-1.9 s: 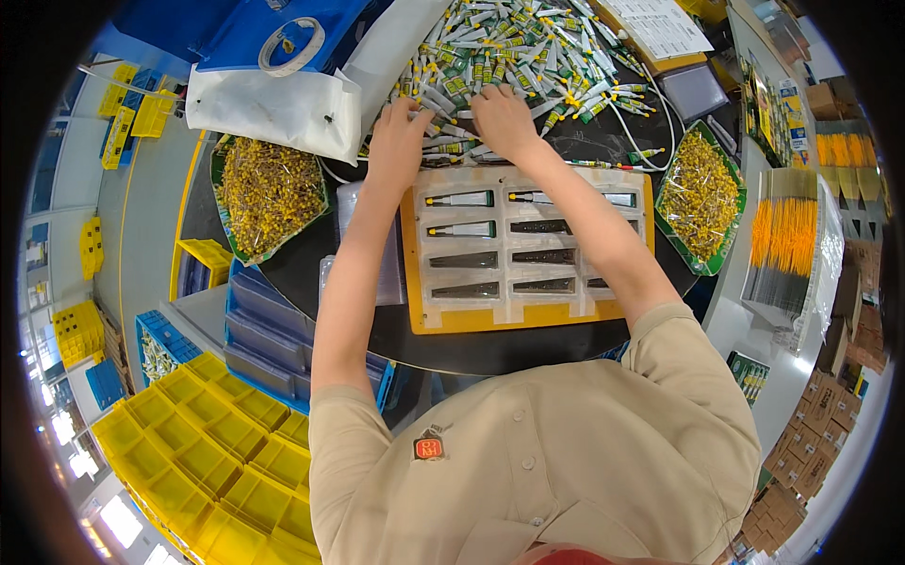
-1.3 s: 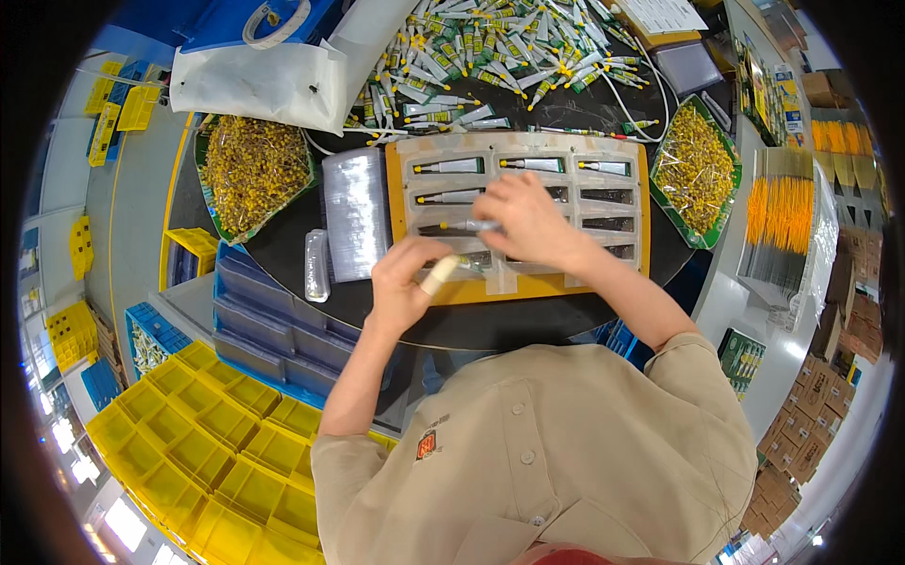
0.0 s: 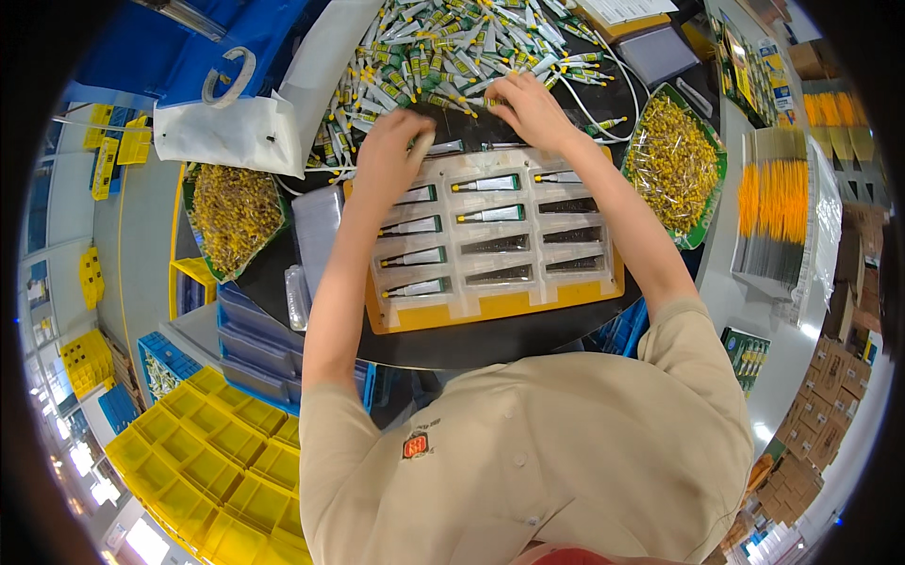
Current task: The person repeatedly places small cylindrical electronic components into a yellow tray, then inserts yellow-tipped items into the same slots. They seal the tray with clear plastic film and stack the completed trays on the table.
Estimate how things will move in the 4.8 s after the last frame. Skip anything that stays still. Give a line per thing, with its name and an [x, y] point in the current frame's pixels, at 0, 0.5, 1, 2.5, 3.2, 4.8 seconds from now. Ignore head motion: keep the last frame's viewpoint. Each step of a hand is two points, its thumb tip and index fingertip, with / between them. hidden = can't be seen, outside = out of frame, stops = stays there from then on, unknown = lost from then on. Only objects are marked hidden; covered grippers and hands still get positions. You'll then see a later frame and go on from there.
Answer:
bunch of yellow-tipped nozzles: hidden hidden hidden hidden [670, 168] [621, 148]
small yellow-capped tube: [488, 102] [501, 163] [493, 246] stops
small yellow-capped tube: hidden [458, 170] [505, 275] stops
left hand: [431, 135]/[429, 130] [461, 184]/[454, 167] [430, 282]/[423, 249] [570, 261]/[569, 254] [582, 223]/[589, 214] [612, 161]/[609, 164]
right hand: [491, 109]/[487, 95] [508, 181]/[500, 174] [559, 151]/[564, 140] [663, 188]/[645, 170] [664, 184]/[659, 167] [621, 153]/[621, 144]

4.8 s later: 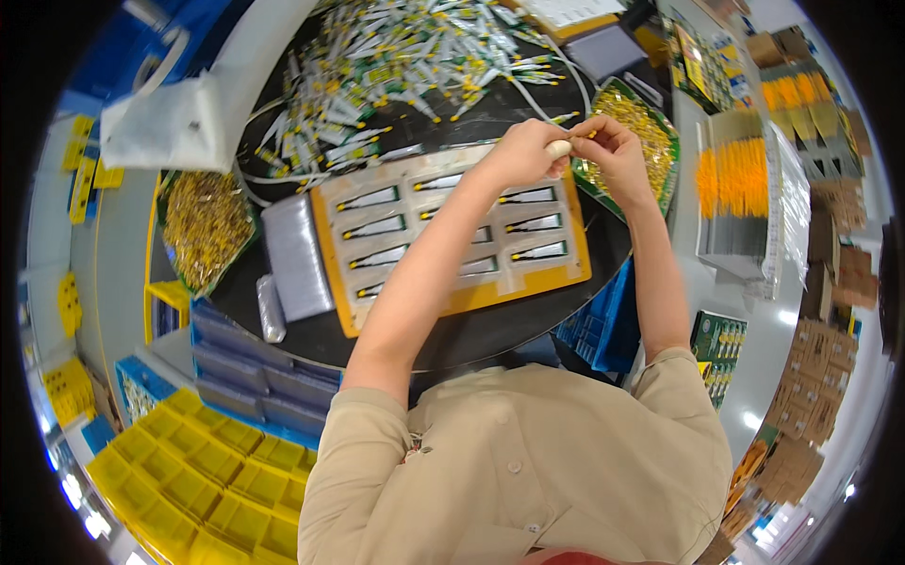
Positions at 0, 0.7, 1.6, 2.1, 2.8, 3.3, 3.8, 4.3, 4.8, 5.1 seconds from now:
bunch of yellow-tipped nozzles: [573, 140] [419, 207] [474, 203] [464, 230] hidden hidden hidden hidden hidden hidden
left hand: [565, 153]/[563, 157] [387, 226]/[390, 216] [459, 214]/[465, 206] [459, 240]/[461, 232] [353, 272]/[353, 263] [366, 281]/[373, 256] [385, 292]/[382, 272] [388, 231]/[389, 221] [355, 237]/[358, 226] [365, 268]/[361, 261]
right hand: [572, 144]/[572, 135] [447, 203]/[449, 196] [532, 176]/[529, 163] [475, 240]/[465, 216] [403, 198]/[400, 192] [406, 228]/[399, 222] [475, 229]/[471, 220] [534, 232]/[531, 223] [562, 253]/[555, 239] [495, 265]/[488, 254]

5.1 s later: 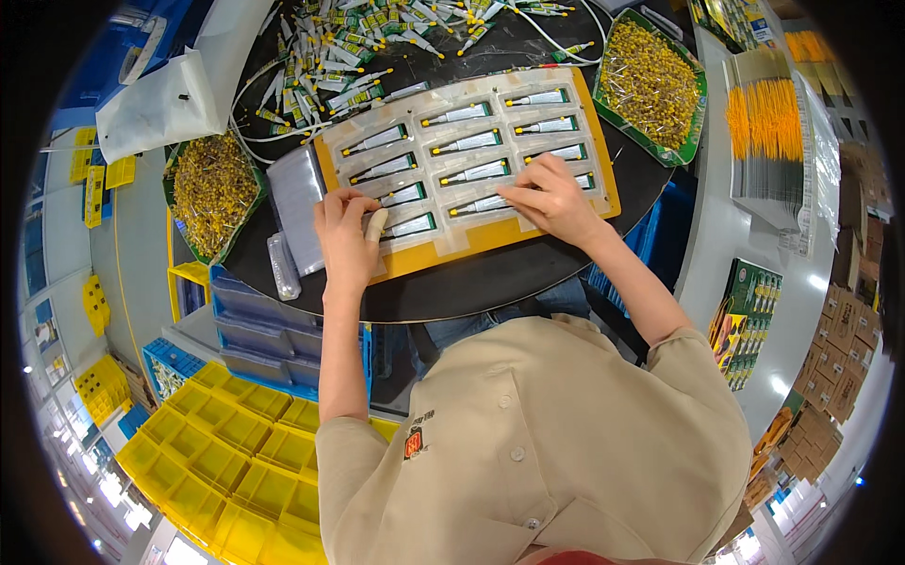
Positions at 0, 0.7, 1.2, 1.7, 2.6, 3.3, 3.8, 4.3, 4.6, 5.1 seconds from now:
round black turntable: [428, 68] [428, 68] [428, 68] [428, 68] [423, 70] [430, 82] [413, 70] [416, 56] stops
yellow slotted tray: [467, 169] [467, 169] [467, 169] [467, 169] [467, 169] [322, 210] [223, 140] hidden hidden hidden
yellow slotted tray: hidden hidden hidden hidden outside outside [549, 103] [475, 156] [463, 159] [463, 159]
printed backing card: hidden hidden [814, 135] [738, 70] [472, 197] [305, 199] [203, 157] hidden hidden hidden
printed backing card: hidden hidden hidden hidden outside outside [569, 110] [484, 178] [476, 177] [476, 177]
left hand: [378, 214]/[372, 206] [380, 229]/[380, 221] [185, 199]/[179, 201] [204, 199]/[184, 191] [447, 167]/[428, 125] [340, 144]/[316, 104] [417, 312]/[419, 298] [284, 283]/[296, 288] [136, 217]/[131, 207] unknown
right hand: [516, 201]/[507, 189] [469, 186]/[449, 172] [802, 172]/[804, 164] [784, 206]/[792, 175] [687, 146]/[671, 136] [553, 292]/[551, 299] [603, 128]/[605, 100] [524, 185]/[515, 151] [519, 195]/[511, 160] [508, 211]/[505, 171]

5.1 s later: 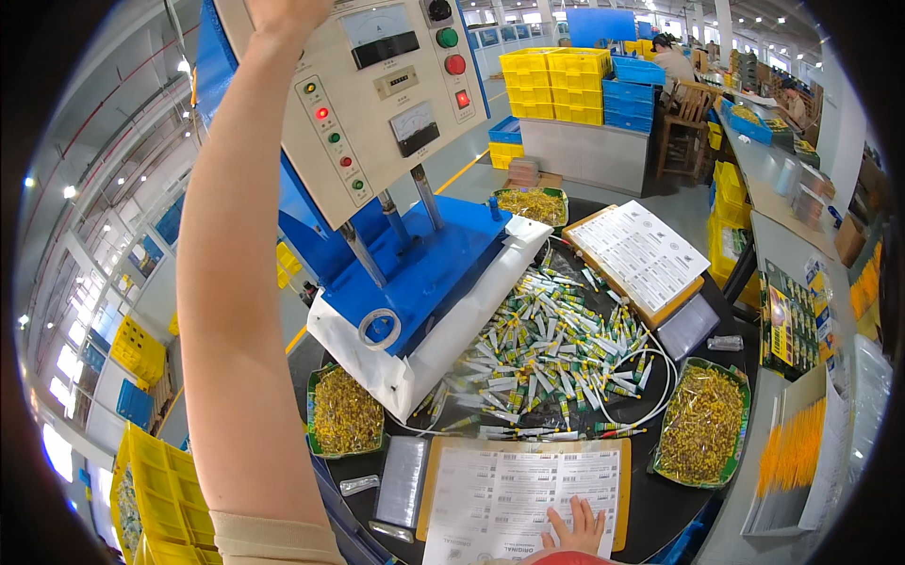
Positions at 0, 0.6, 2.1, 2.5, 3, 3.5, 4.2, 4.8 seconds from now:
printed backing card: [523, 508] [523, 508] [523, 508] [531, 503] [518, 517] [714, 522] hidden outside
stack of clear plastic blisters: [392, 531] [392, 531] [399, 504] [404, 509] [386, 520] [418, 562] outside [454, 496]
left hand: outside outside [391, 504]/[386, 498] [400, 508]/[396, 508] [379, 525]/[371, 519] outside outside [458, 486]/[451, 487]
right hand: [538, 535]/[549, 509] [535, 540]/[547, 512] outside [465, 503]/[444, 505] [451, 499]/[436, 494] unknown

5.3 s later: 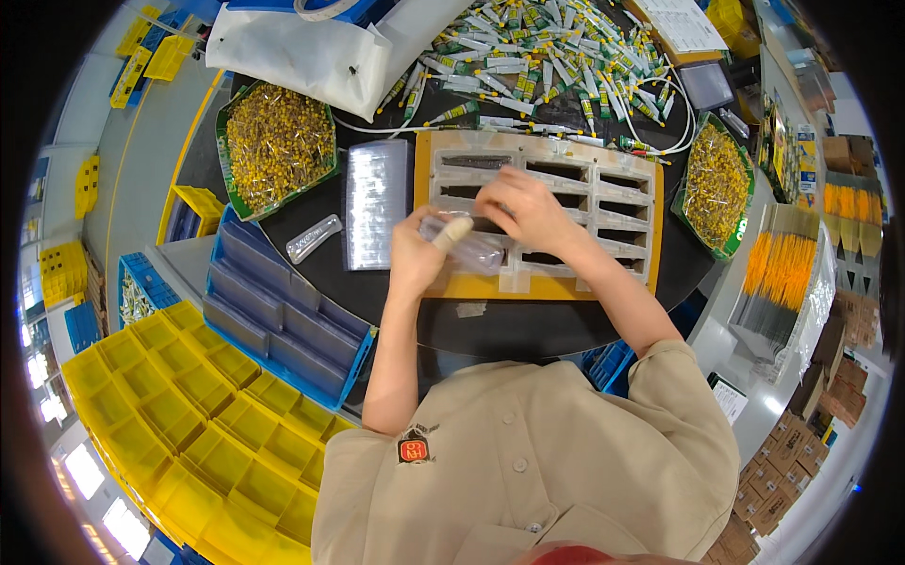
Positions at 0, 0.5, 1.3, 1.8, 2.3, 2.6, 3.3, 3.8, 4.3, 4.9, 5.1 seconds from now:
stack of clear plastic blisters: [462, 244] [464, 296] [490, 259] [500, 387] [521, 285] [541, 230] [532, 271] [529, 282] [568, 304] [612, 242] [618, 244]
left hand: [470, 227]/[454, 229] [465, 275]/[455, 276] [490, 236]/[481, 241] [510, 413]/[520, 388] [525, 272]/[516, 262] [541, 212]/[527, 215] [530, 250]/[518, 249] [527, 252]/[513, 257] [564, 291]/[555, 283] [601, 234]/[596, 229] [604, 231]/[600, 224]
right hand: [482, 208]/[481, 198] [485, 246]/[482, 226] [486, 163]/[485, 145] [490, 159]/[479, 149] [533, 152]/[535, 146] [569, 179]/[564, 163] [575, 200]/[562, 183] [553, 262]/[547, 252] [543, 162]/[548, 145] [625, 218]/[619, 199] [634, 188]/[635, 161]

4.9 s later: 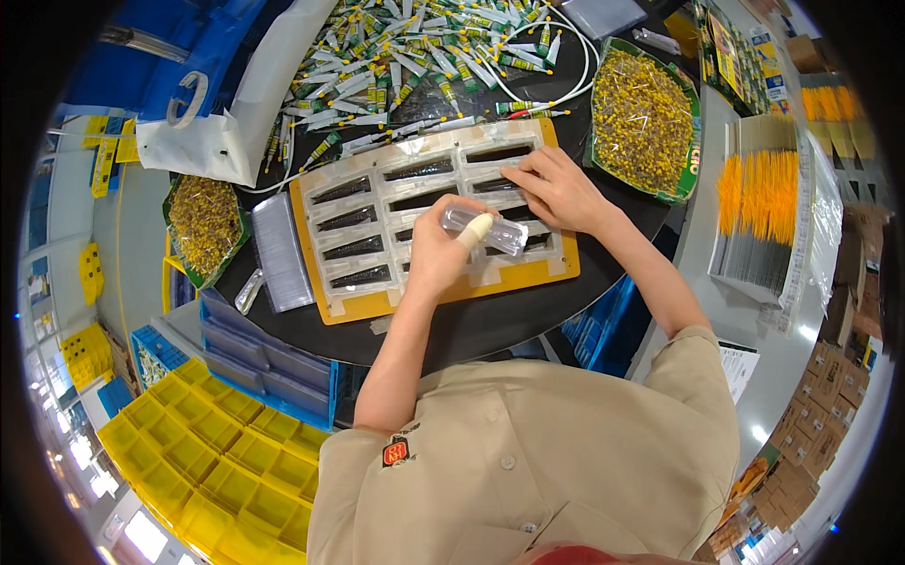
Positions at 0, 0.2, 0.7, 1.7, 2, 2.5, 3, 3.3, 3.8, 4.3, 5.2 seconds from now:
stack of clear plastic blisters: [485, 229] [489, 229] [487, 222] [511, 314] [424, 283] [258, 286] [246, 292] stops
small yellow-capped tube: hidden hidden hidden hidden hidden [442, 88] [502, 153] [493, 159] stops
small yellow-capped tube: hidden hidden hidden hidden hidden hidden [448, 70] [450, 72] [415, 170] stops
small yellow-capped tube: hidden hidden hidden hidden hidden hidden hidden [362, 123] [350, 218] [344, 224] [344, 224]
left hand: [487, 220]/[483, 215] [489, 215]/[485, 208] [484, 197]/[478, 202] [517, 297]/[508, 296] [427, 256]/[423, 261] [258, 269]/[249, 269] [297, 183]/[293, 167] [362, 129]/[364, 114] [345, 232]/[344, 208] [348, 319]/[330, 305] [324, 144]/[321, 133]
right hand: [526, 191]/[505, 174] [523, 155]/[508, 127] [514, 170]/[510, 156] [533, 228]/[539, 223] [453, 254]/[451, 241] [446, 105]/[447, 91] [535, 152]/[527, 145] [464, 87]/[471, 75] [466, 160]/[457, 145] [589, 251]/[586, 230] [419, 121]/[418, 108]

